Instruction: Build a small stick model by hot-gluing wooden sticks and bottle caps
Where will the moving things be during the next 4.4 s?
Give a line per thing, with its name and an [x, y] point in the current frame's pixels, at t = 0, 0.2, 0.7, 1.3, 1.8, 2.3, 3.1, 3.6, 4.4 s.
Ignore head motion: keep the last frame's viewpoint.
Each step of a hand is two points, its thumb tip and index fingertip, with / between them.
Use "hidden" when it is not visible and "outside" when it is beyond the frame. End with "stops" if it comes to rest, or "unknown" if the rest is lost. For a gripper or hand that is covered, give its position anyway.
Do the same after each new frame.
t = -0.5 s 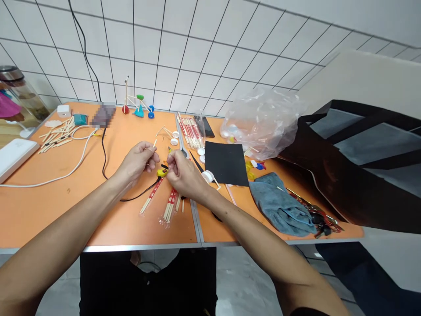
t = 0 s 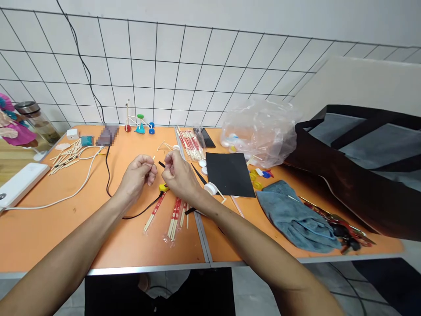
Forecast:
short wooden stick: [153, 160] [155, 163] [155, 162] [158, 161] [157, 159] [159, 163] [160, 165] stops
left hand: [154, 166]/[151, 162] [156, 165]/[155, 165] [159, 161]/[154, 167] [164, 164]/[157, 168] [161, 163]/[152, 160] [164, 165]/[155, 166] [164, 167]/[158, 167] stops
right hand: [168, 171]/[163, 162] [167, 168]/[162, 160] [164, 170]/[156, 159] [161, 168]/[163, 169] [166, 165]/[168, 167] [163, 165]/[168, 168] [162, 163]/[169, 168] stops

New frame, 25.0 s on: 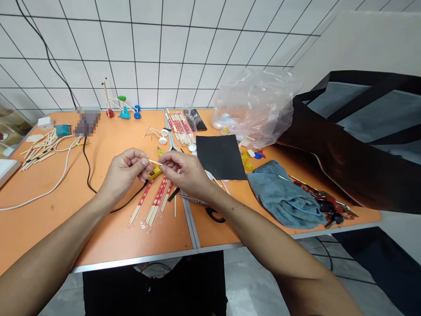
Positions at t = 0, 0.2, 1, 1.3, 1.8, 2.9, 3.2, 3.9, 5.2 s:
right hand: [162, 166]/[158, 168] [158, 168]/[158, 171] [158, 170]/[159, 172] [157, 172]/[162, 173] [154, 170]/[156, 167] [152, 170]/[160, 168] [152, 167]/[164, 168] [161, 167]/[164, 165] [162, 165]/[163, 168]

